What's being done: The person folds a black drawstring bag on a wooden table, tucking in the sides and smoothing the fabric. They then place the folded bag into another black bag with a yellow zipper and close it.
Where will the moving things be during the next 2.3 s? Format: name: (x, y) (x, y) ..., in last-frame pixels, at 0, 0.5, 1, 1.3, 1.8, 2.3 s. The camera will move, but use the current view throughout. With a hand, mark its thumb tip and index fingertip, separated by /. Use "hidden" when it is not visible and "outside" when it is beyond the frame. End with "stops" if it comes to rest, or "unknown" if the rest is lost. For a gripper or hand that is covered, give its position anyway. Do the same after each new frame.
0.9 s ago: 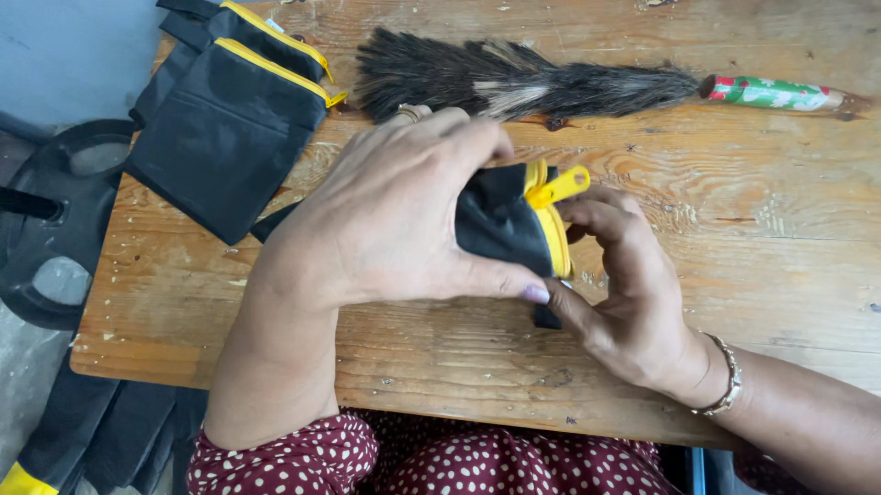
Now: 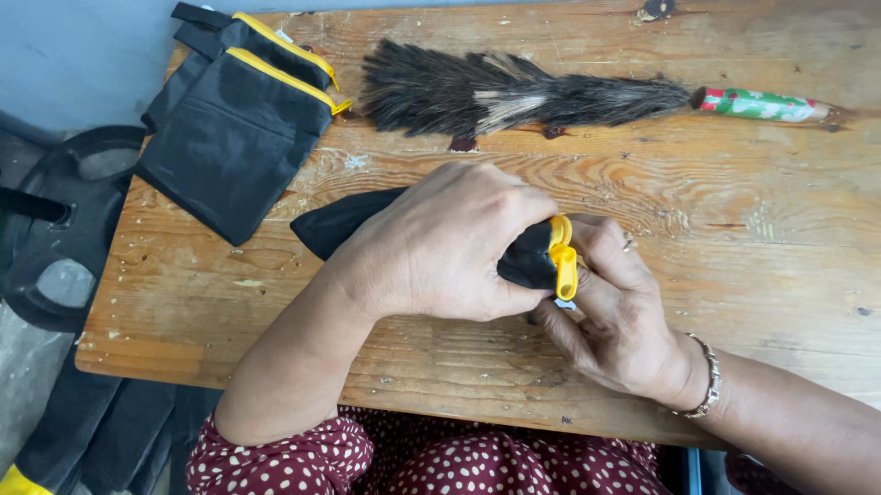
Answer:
black pouch with yellow zipper: (461, 241) (475, 229) (476, 247) (467, 259) (455, 259) (456, 254)
left hand: (540, 289)/(521, 258) (545, 248)/(546, 214) (564, 261)/(566, 230) (575, 294)/(541, 262) (593, 274)/(532, 276) (582, 240)/(508, 255)
right hand: (534, 302)/(537, 271) (535, 290)/(560, 239) (577, 291)/(569, 264) (578, 307)/(605, 272) (617, 246)/(602, 269) (603, 239)/(626, 276)

